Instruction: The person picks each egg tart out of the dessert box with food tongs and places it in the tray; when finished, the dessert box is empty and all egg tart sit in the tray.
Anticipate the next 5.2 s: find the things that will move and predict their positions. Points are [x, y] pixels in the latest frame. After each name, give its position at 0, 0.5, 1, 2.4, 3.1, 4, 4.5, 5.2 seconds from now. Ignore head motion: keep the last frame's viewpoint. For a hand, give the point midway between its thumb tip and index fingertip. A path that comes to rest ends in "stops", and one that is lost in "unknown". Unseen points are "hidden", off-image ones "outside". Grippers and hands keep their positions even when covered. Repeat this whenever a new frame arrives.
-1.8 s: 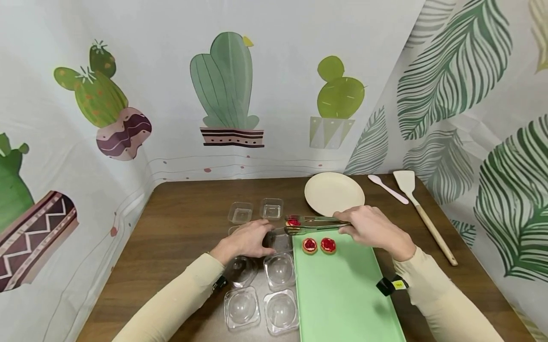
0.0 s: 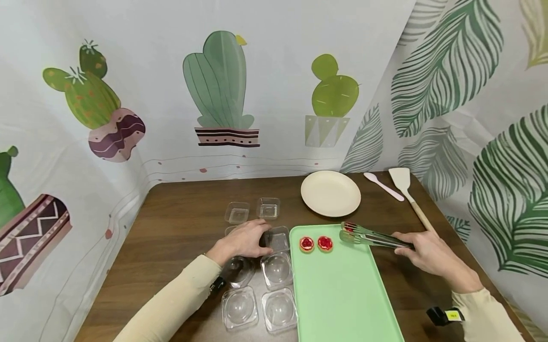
metal food tongs: [377, 238] [375, 241] [370, 235] [283, 219] [264, 227] [256, 229] stops
left hand: [273, 240] [273, 240] [273, 239] [234, 236] stops
right hand: [396, 244] [395, 246] [390, 240] [301, 217] [279, 223] stops

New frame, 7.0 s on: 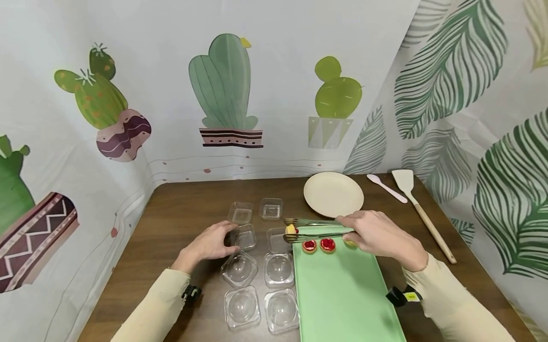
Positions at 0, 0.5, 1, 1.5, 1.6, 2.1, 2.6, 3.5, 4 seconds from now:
metal food tongs: [319, 230] [341, 247] [347, 261] [341, 266] [340, 265] [339, 267] [339, 265] [369, 231] [401, 235]
egg tart with red topping: [292, 230] [314, 246] [317, 262] [312, 267] [311, 268] [305, 270] stops
right hand: [341, 230] [366, 252] [367, 264] [360, 267] [359, 268] [358, 269] [359, 268] [384, 246] [413, 255]

